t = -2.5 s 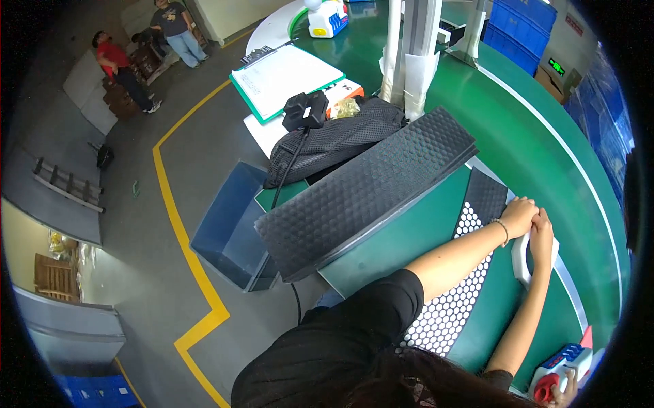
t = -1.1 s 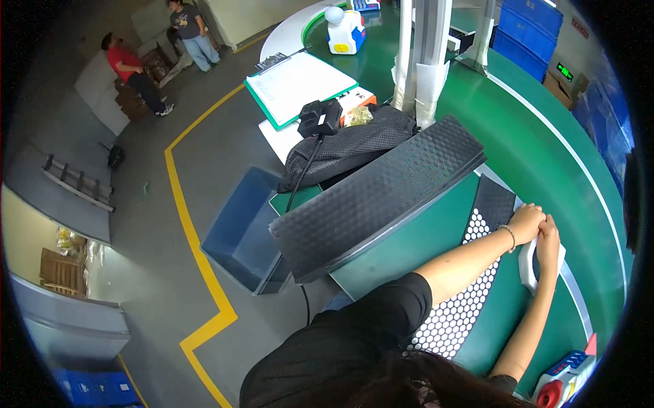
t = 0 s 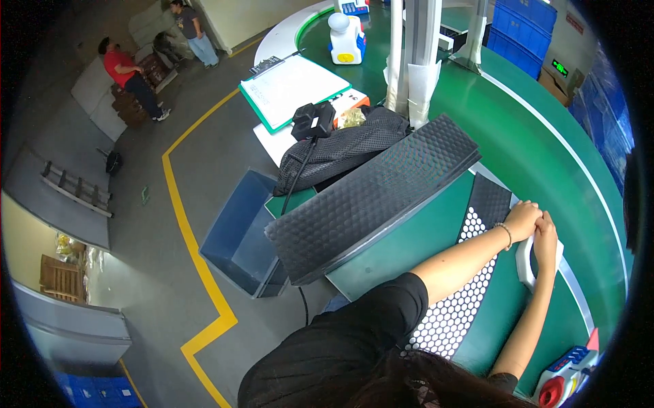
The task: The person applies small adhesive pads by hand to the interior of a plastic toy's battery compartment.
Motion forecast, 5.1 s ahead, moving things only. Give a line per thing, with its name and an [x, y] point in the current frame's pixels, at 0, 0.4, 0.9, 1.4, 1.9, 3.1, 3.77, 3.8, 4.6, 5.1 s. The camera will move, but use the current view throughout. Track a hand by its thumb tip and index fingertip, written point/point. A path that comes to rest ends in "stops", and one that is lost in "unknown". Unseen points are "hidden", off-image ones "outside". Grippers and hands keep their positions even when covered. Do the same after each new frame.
blue and white plastic toy: [347, 40] [347, 40] [347, 40] [347, 40] [347, 40] [347, 40] [347, 40] [347, 40] [391, 52] [544, 108]
left hand: [536, 223]/[535, 224] [536, 222]/[536, 222] [535, 223]/[534, 224] [527, 218]/[534, 215] [519, 207]/[519, 205] [538, 210]/[551, 206] [419, 282]/[429, 255] [419, 283]/[430, 257] [431, 300]/[446, 280] [422, 278]/[427, 270]
right hand: [537, 226]/[535, 224] [537, 226]/[535, 224] [537, 227]/[535, 224] [521, 221]/[520, 217] [515, 212]/[513, 210] [518, 209]/[518, 205] [529, 217]/[524, 209] [528, 214]/[525, 206] [440, 75]/[459, 70] [587, 125]/[573, 113]

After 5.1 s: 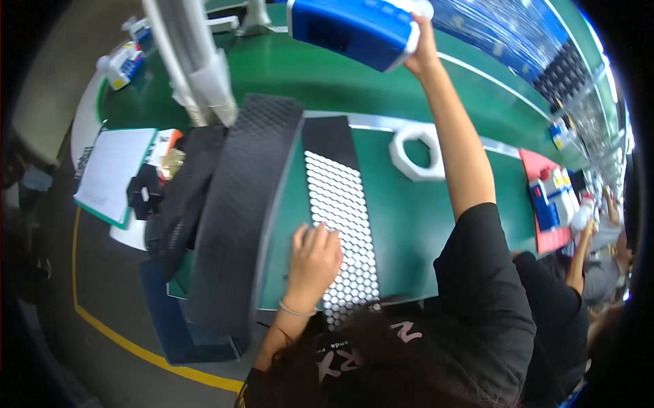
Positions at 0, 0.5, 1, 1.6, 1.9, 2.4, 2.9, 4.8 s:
black sheet of white adhesive dots: [342, 219] [342, 219] [342, 219] [331, 226] [329, 246] [353, 257] [371, 272] [380, 253]
blue and white plastic toy: [356, 27] [447, 146] [432, 152] stops
left hand: [337, 245]/[336, 235] [337, 240]/[338, 225] [334, 202]/[304, 172] [316, 203]/[308, 175] [314, 229]/[308, 205] [354, 272]/[351, 267] [376, 293]/[370, 284] [378, 246]/[378, 239]
right hand: [411, 14]/[389, 12] [470, 120]/[465, 116] [481, 119]/[474, 119] [354, 265]/[361, 205] [366, 282]/[358, 267] [365, 329]/[352, 322] [390, 290]/[388, 261] [397, 243]/[395, 233]

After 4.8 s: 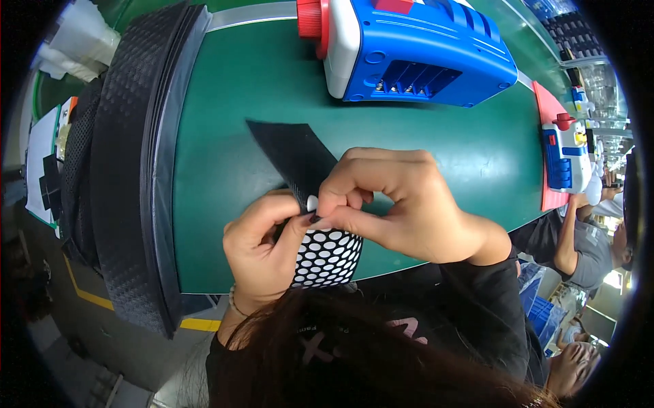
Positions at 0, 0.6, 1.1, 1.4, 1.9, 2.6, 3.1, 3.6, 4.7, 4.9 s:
black sheet of white adhesive dots: [319, 216] [299, 189] [299, 189] [299, 189] [299, 189] [299, 189] [299, 189] [299, 189] [278, 196] [293, 203]
blue and white plastic toy: [409, 49] [409, 49] [412, 42] [417, 45] [420, 50] [420, 49] [435, 51] [442, 56] [414, 55] [414, 55]
left hand: [308, 215]/[304, 206] [260, 111]/[232, 49] [353, 101]/[377, 13] [348, 101]/[367, 17] [338, 92]/[352, 15] unknown
right hand: [333, 222]/[327, 205] [385, 79]/[422, 36] [377, 79]/[414, 41] [381, 73]/[434, 44] [512, 99]/[520, 90] [494, 88]/[508, 84] [501, 92]/[508, 86] [500, 95]/[507, 86] [323, 226]/[315, 174] [334, 211]/[333, 165]

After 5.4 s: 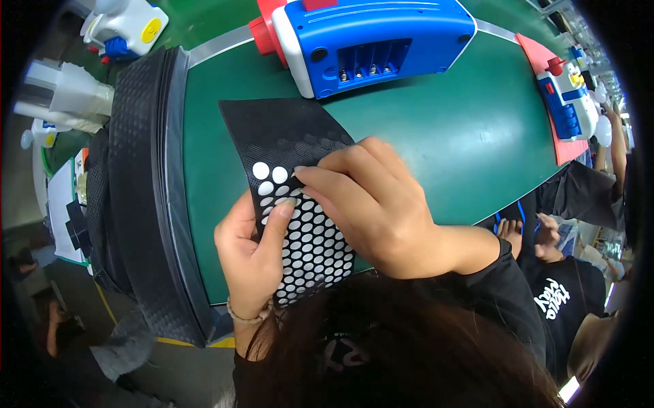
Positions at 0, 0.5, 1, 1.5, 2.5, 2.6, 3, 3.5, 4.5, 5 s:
black sheet of white adhesive dots: [298, 204] [277, 185] [290, 179] stops
blue and white plastic toy: [366, 43] [366, 43] [359, 48] [366, 50] [409, 36] [406, 36] [405, 31] [353, 2] [537, 77] [542, 60]
left hand: [288, 203]/[288, 183] [257, 163]/[245, 143] [309, 146]/[287, 72] [312, 147]/[281, 76] [302, 139]/[262, 76] [299, 137]/[264, 78] [292, 135]/[264, 78] [280, 46]/[258, 40] [295, 190]/[272, 155] [288, 182]/[257, 155]
right hand: [328, 195]/[309, 170] [341, 140]/[346, 126] [339, 103]/[351, 81] [343, 96]/[365, 77] [443, 80]/[445, 72] [443, 80]/[445, 72] [442, 73]/[464, 71] outside [508, 58]/[525, 57] [448, 12]/outside

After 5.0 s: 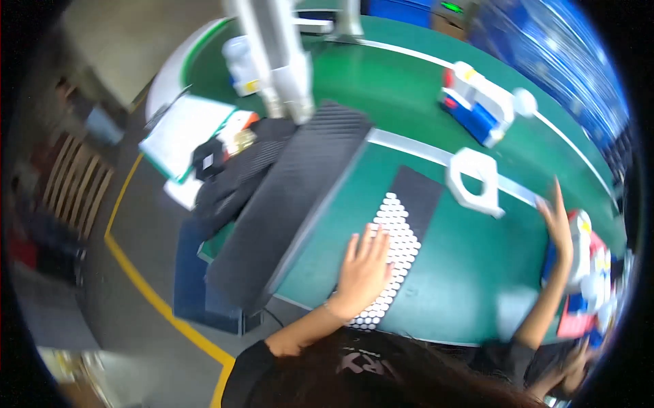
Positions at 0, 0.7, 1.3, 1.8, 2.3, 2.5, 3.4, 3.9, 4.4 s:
black sheet of white adhesive dots: [396, 243] [396, 243] [396, 243] [396, 243] [387, 253] [386, 266] [372, 258] [392, 244] [392, 244]
blue and white plastic toy: [478, 104] [498, 120] [486, 174] [485, 186] [476, 202] stops
left hand: [390, 263]/[384, 234] [386, 262]/[384, 236] [383, 261]/[379, 236] [393, 250]/[369, 224] [374, 245]/[373, 232] [366, 277]/[366, 240] [373, 265]/[373, 257] [384, 237]/[385, 191] [424, 257]/[428, 203]
right hand: [537, 201]/[552, 178] [510, 120]/[528, 117] [523, 152]/[510, 153] [524, 162]/[513, 164] [516, 245]/[521, 238] [411, 292]/[422, 281] [399, 281]/[396, 254] [453, 235]/[476, 218] [454, 234]/[467, 231]

